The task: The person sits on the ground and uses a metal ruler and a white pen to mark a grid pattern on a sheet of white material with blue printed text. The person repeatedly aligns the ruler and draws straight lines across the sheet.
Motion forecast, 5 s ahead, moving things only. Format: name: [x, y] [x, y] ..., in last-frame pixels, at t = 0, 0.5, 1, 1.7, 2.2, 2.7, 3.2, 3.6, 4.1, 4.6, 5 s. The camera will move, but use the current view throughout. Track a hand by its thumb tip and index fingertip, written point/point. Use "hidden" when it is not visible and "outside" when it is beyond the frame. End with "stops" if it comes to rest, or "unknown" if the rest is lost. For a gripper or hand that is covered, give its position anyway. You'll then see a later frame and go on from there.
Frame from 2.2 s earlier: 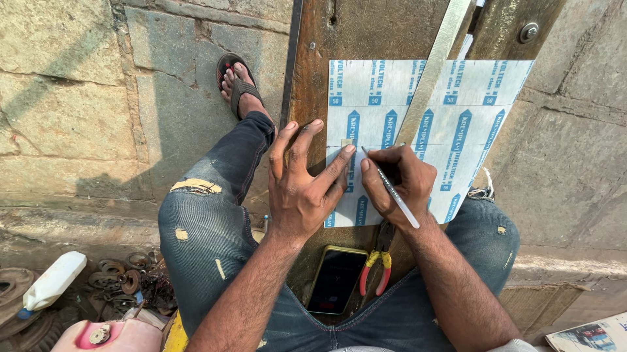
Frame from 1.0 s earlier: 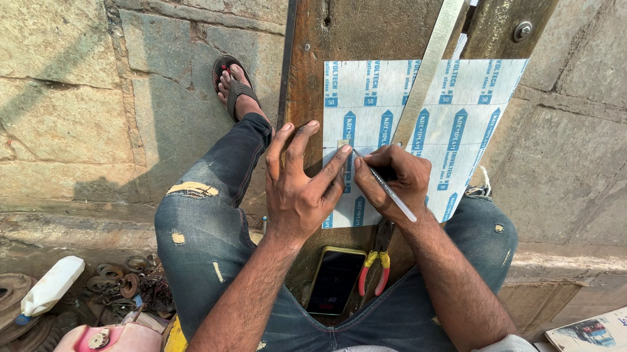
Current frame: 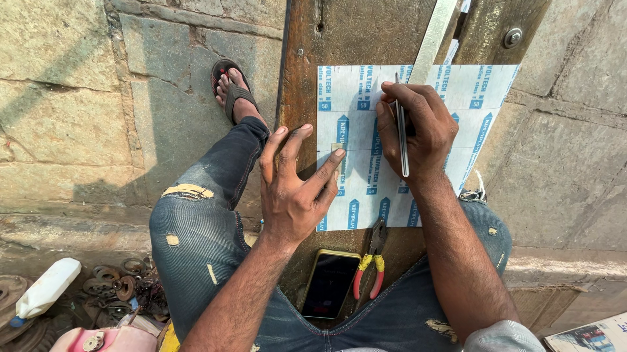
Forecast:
white pen: [402, 127] [409, 128] [404, 122] [387, 115] [436, 113] [398, 105] [395, 103] [395, 104] [431, 107] [410, 112] [412, 115]
small metal strip: [336, 159] [338, 149] [338, 117] [340, 119] [341, 119] [359, 81] stops
left hand: [335, 173]/[339, 157] [334, 163]/[342, 143] [332, 133]/[338, 114] [331, 136]/[340, 116] [331, 137]/[342, 115] [359, 101]/[361, 76] [356, 105]/[361, 79] [354, 102]/[360, 75] [354, 99]/[361, 72] [352, 106]/[361, 73] [354, 105]/[362, 73]
right hand: [382, 99]/[387, 87] [388, 101]/[390, 88] [381, 85]/[387, 81] [362, 82]/[375, 93] [411, 75]/[418, 85] [373, 85]/[377, 58] [361, 90]/[374, 61] [362, 90]/[374, 62] [418, 79]/[415, 60] [386, 82]/[393, 76] [384, 83]/[398, 93]

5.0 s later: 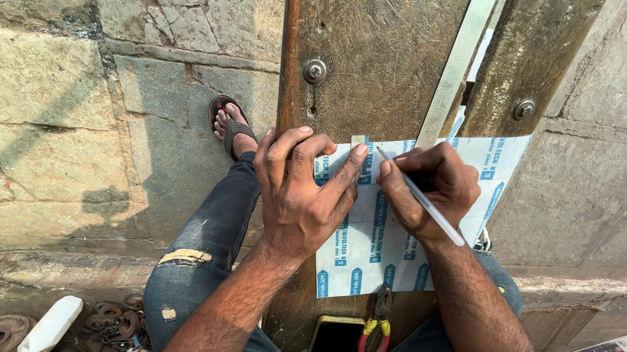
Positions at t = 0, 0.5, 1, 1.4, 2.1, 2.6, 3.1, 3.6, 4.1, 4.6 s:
white pen: [420, 197] [412, 195] [411, 193] [469, 200] [403, 234] [382, 269] [384, 235] [388, 229] [388, 229] [422, 258]
small metal strip: [358, 154] [358, 153] [357, 153] [355, 147] [351, 256] [353, 260] [356, 206] stops
left hand: [356, 179]/[364, 151] [355, 181]/[364, 153] [354, 178]/[363, 151] [356, 171]/[360, 146] [349, 268]/[355, 258] [348, 272]/[352, 263] [353, 215]/[356, 203] stops
right hand: [388, 160]/[405, 169] [379, 162]/[398, 171] [382, 162]/[400, 172] [444, 165]/[444, 151] [387, 229]/[384, 212] [367, 269]/[363, 251] [367, 228]/[372, 202] [365, 223]/[370, 194] [366, 223]/[370, 194] [400, 215]/[395, 200]

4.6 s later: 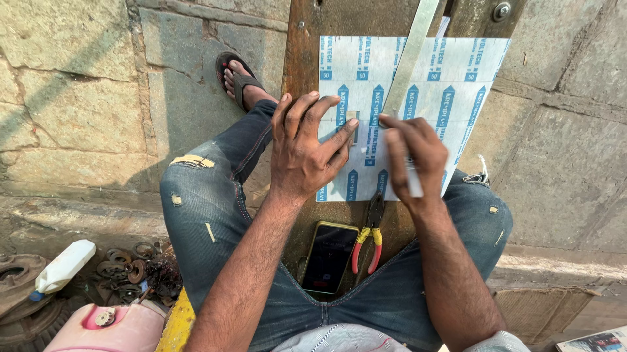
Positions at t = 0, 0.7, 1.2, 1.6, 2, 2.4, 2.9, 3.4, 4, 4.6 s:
white pen: [409, 168] [389, 153] [388, 152] [391, 154] [389, 152] [389, 153] [390, 152] [389, 151] [402, 75] [401, 76]
small metal strip: [352, 127] [352, 128] [352, 127] [351, 128] [352, 127] [352, 127] [352, 127] [352, 126] [350, 127] [371, 61]
left hand: [349, 140]/[353, 125] [348, 142]/[355, 125] [349, 141]/[354, 127] [348, 142]/[353, 127] [348, 142]/[354, 127] [348, 142]/[354, 126] [348, 141]/[355, 127] [348, 141]/[354, 127] [347, 144]/[351, 130] [367, 81]/[372, 52]
right hand: [390, 128]/[385, 113] [366, 133]/[379, 137] [366, 134]/[381, 137] [368, 134]/[382, 139] [367, 133]/[379, 138] [366, 134]/[378, 138] [366, 135]/[379, 139] [368, 132]/[380, 138] [388, 64]/[390, 49] [384, 62]/[385, 40]

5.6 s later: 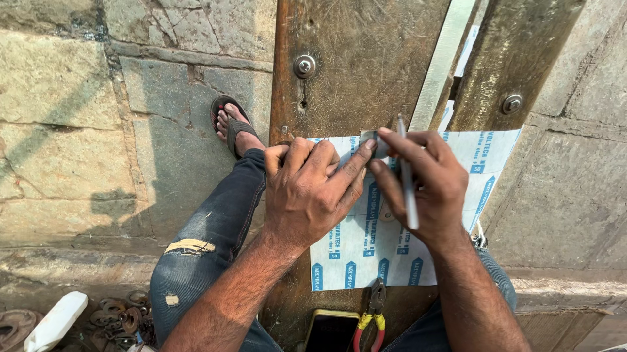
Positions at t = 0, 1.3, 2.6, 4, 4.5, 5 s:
white pen: [407, 173] [415, 187] [415, 196] [411, 187] stops
small metal strip: [367, 149] [365, 150] [362, 162] [356, 168] stops
left hand: [363, 175]/[370, 146] [361, 178]/[370, 145] [362, 180]/[367, 157] [355, 185]/[361, 166] stops
right hand: [376, 162]/[385, 135] [388, 156]/[406, 164] [393, 161]/[405, 174] [386, 155]/[403, 169] [388, 156]/[405, 167] [392, 156]/[403, 172]

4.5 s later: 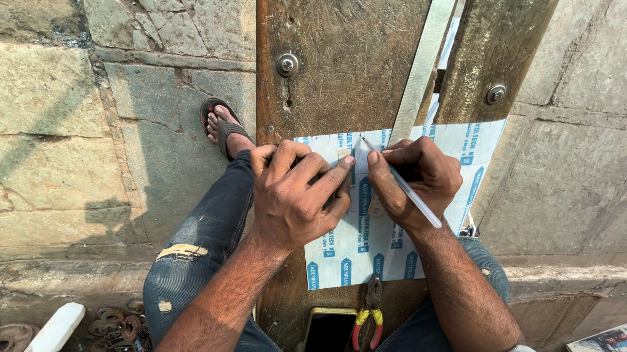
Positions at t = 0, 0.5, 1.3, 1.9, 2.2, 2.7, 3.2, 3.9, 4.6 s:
white pen: [402, 183] [400, 186] [400, 213] [386, 197] [386, 197] [386, 203] [384, 201] [401, 216] [387, 219]
small metal strip: [345, 165] [344, 166] [339, 175] [343, 247] [340, 212] [346, 194] [343, 190] stops
long steel ruler: [415, 88] [415, 88] [415, 88] [385, 117] [385, 113] [391, 122] [390, 114] stops
left hand: [345, 182]/[349, 164] [345, 182]/[349, 164] [337, 190]/[342, 173] [348, 267]/[345, 247] [338, 225]/[343, 206] [338, 213]/[346, 192] stops
right hand: [375, 152]/[393, 162] [379, 151]/[391, 168] [368, 228]/[374, 194] [356, 200]/[366, 180] [361, 192]/[366, 182] [352, 208]/[353, 182] [350, 205]/[352, 177] [380, 190]/[387, 186] [361, 195]/[375, 202]

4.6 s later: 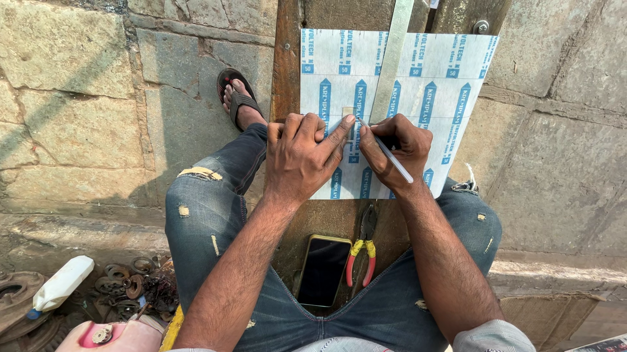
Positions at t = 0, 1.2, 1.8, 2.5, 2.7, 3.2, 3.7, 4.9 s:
white pen: [385, 152] [386, 149] [389, 123] [393, 134] [401, 111] [386, 85] [387, 87] [401, 98]
small metal strip: [348, 123] [347, 123] [346, 125] [357, 78] [356, 75] [358, 66] stops
long steel ruler: [392, 57] [392, 57] [391, 46] [405, 16] [412, 4] outside stops
left hand: [342, 147]/[351, 120] [342, 148]/[349, 118] [338, 145]/[347, 121] [353, 92]/[361, 69] [349, 91]/[360, 70] [353, 85]/[358, 61] stops
right hand: [362, 128]/[375, 136] [362, 129]/[375, 137] [369, 113]/[375, 85] [378, 115]/[396, 89] [382, 89]/[392, 69] [364, 83]/[368, 42] [365, 84]/[370, 43] [383, 75]/[396, 85]

